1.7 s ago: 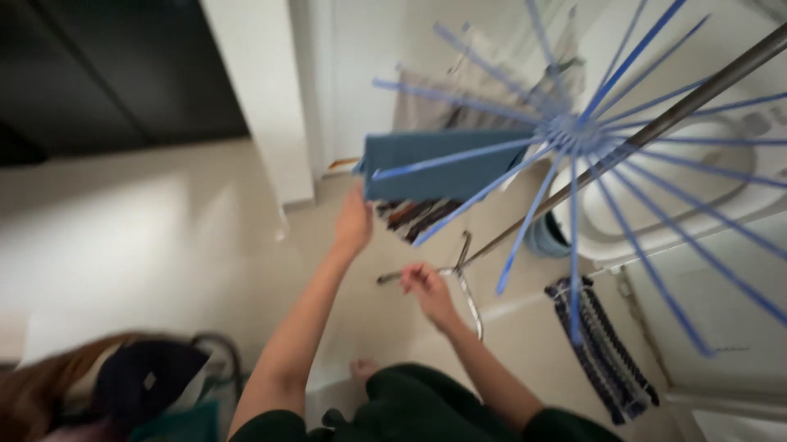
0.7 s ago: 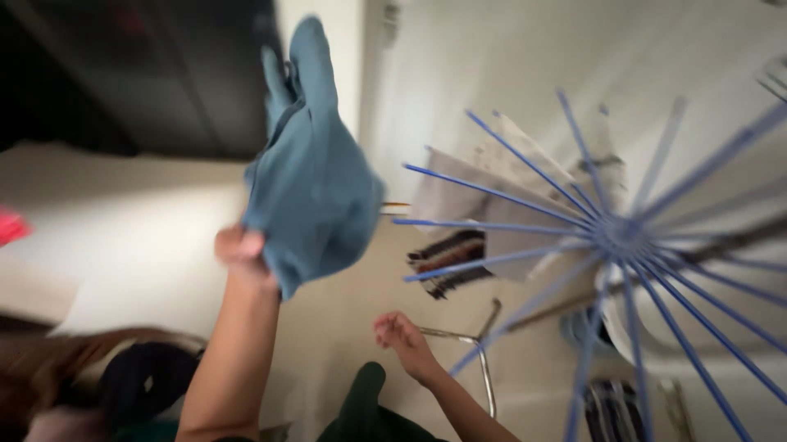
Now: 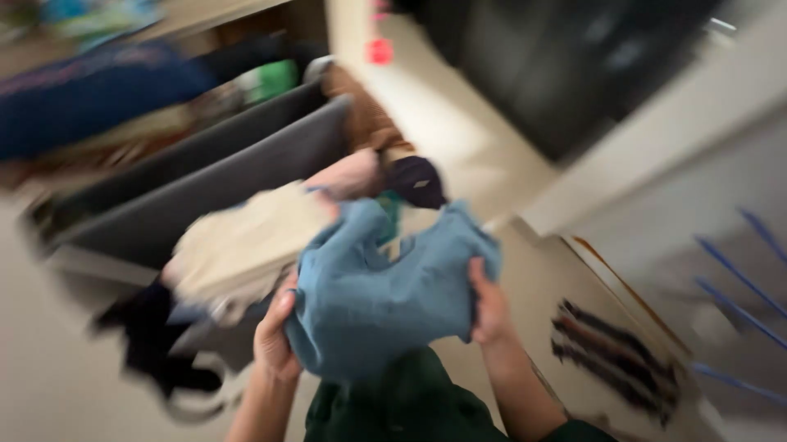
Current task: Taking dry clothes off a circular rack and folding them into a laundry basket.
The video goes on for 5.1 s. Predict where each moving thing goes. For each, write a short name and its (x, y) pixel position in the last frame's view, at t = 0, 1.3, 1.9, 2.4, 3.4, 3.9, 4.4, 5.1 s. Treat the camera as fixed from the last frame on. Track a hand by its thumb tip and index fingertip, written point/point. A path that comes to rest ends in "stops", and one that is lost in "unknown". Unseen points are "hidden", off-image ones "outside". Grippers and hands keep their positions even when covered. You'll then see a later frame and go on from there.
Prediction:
blue T-shirt: (387, 295) (249, 427) (277, 373) (245, 413) (227, 413) outside outside (187, 371)
folded cream tops: (246, 239) (246, 239) (246, 239) (246, 239) (246, 239) (246, 239) (246, 239) (346, 154)
left hand: (285, 291)/(313, 258) outside outside (204, 407)/(230, 376) outside outside/(154, 382) outside (120, 402)/(138, 361)
right hand: (473, 260)/(443, 252) (359, 298)/(319, 295) (308, 279)/(297, 289) (302, 402)/(243, 436) (224, 381)/(210, 359) (243, 424)/(225, 417) (254, 275)/(241, 236) (395, 138)/(389, 129)

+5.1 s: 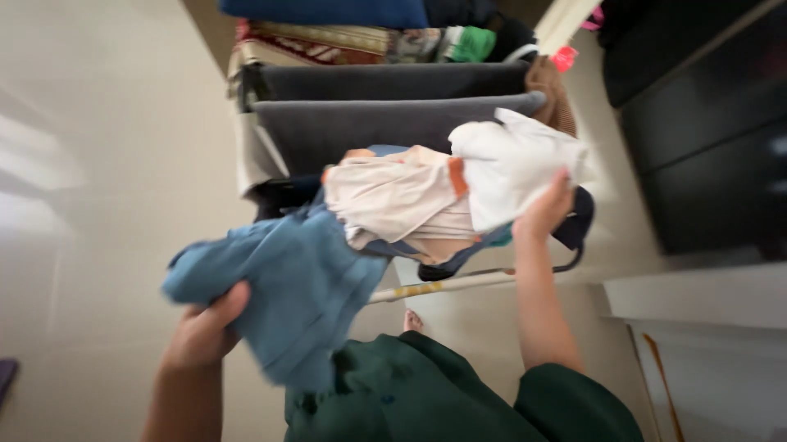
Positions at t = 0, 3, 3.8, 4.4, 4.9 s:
blue T-shirt: (293, 289) hidden hidden (329, 186) (329, 186)
light grey pants: hidden outside outside (547, 361) (334, 314)
folded cream tops: (514, 163) hidden hidden (417, 184) (417, 184)
left hand: (237, 286)/(258, 255) outside outside (451, 295)/(470, 299) (222, 364)/(271, 346)

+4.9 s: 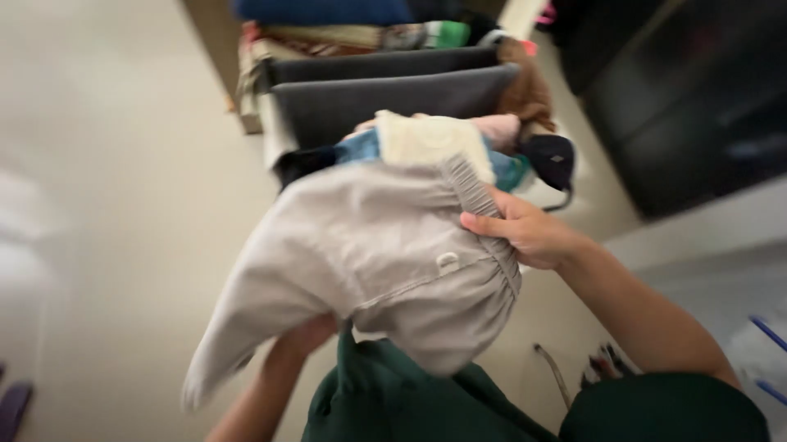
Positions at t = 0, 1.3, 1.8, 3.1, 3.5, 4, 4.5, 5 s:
blue T-shirt: (360, 149) (360, 149) (360, 149) (360, 149) (360, 149) (387, 168) (582, 134) (589, 137)
light grey pants: (375, 258) (320, 302) (324, 334) (335, 326) (266, 307) (278, 291) (407, 197) (418, 194)
folded cream tops: (430, 141) (430, 141) (430, 141) (430, 141) (430, 141) (446, 184) (562, 207) (569, 212)
left hand: (283, 320)/(319, 306) (300, 402)/(291, 385) (282, 397)/(295, 336) (300, 315)/(335, 315) (275, 331)/(275, 320) (272, 308)/(281, 298) (377, 197)/(387, 189) (378, 184)/(360, 174)
right hand: (465, 227)/(441, 194) (349, 247)/(317, 225) (368, 312)/(349, 299) (342, 374)/(346, 351) (363, 232)/(357, 187) (404, 174)/(396, 179) (644, 136)/(623, 119) (654, 134)/(640, 123)

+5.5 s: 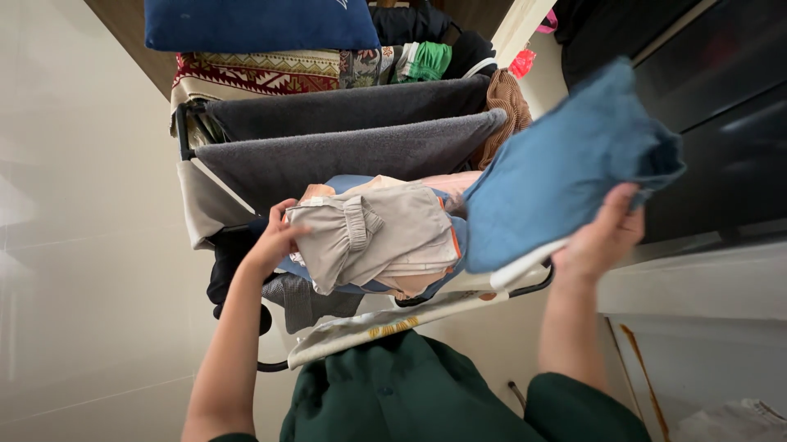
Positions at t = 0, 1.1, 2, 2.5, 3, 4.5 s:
blue T-shirt: (566, 178) (255, 276) stops
folded cream tops: (526, 265) (386, 224) stops
left hand: (307, 225)/(295, 202) (239, 236)/(212, 219) (524, 430)/(546, 418) (659, 432)/(686, 426) outside (375, 361)/(370, 330)
right hand: (623, 187)/(613, 171) (347, 302)/(361, 273) unknown

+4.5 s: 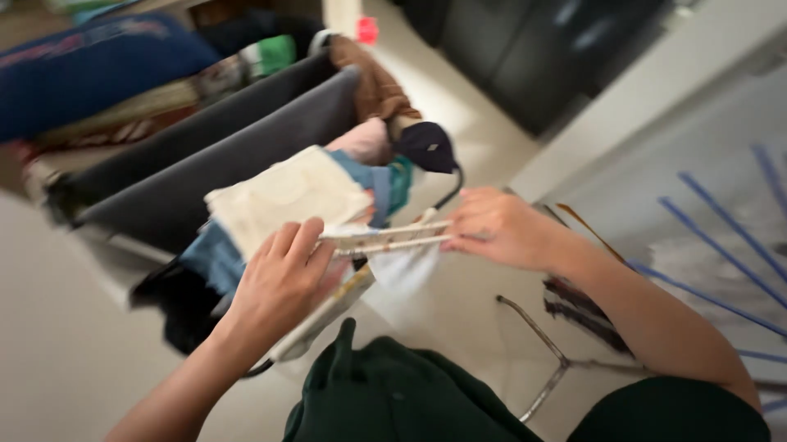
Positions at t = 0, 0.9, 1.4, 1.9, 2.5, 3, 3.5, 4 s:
white printed shorts: (393, 249) (256, 270) (280, 291) (322, 326) (266, 310) (240, 290) (218, 337) (140, 408)
folded cream tops: (289, 203) (289, 203) (289, 203) (289, 203) (289, 203) (289, 203) (289, 203) (317, 213)
left hand: (341, 273)/(324, 254) (242, 292)/(218, 278) (256, 336)/(240, 287) (334, 318)/(351, 283) (264, 325)/(273, 287) (205, 326)/(167, 298) (190, 366)/(178, 364) (99, 425)/(102, 404)
right hand: (448, 254)/(449, 241) (358, 217)/(354, 203) (364, 217)/(353, 206) (344, 221)/(344, 217) (341, 276)/(309, 270) (342, 269)/(345, 233) (312, 267)/(304, 236) (307, 274)/(277, 242)

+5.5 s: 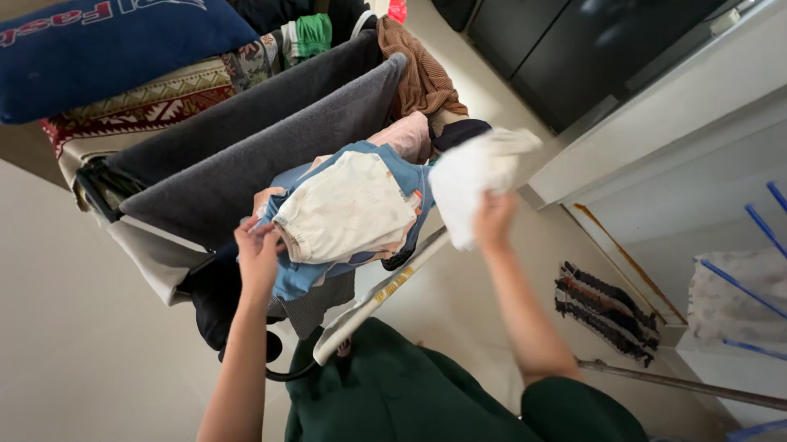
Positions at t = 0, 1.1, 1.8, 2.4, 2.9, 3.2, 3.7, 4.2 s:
white patterned shirt with green collar: (738, 295) (738, 295) (713, 322) (681, 309) (718, 251) outside (653, 134) (652, 163)
folded cream tops: (477, 178) (496, 191) stops
left hand: (276, 233)/(260, 220) (457, 218)/(450, 184) outside (776, 246)/(776, 236) outside outside outside (689, 96)/(690, 79)
right hand: (484, 189)/(480, 184) outside outside outside outside outside outside outside

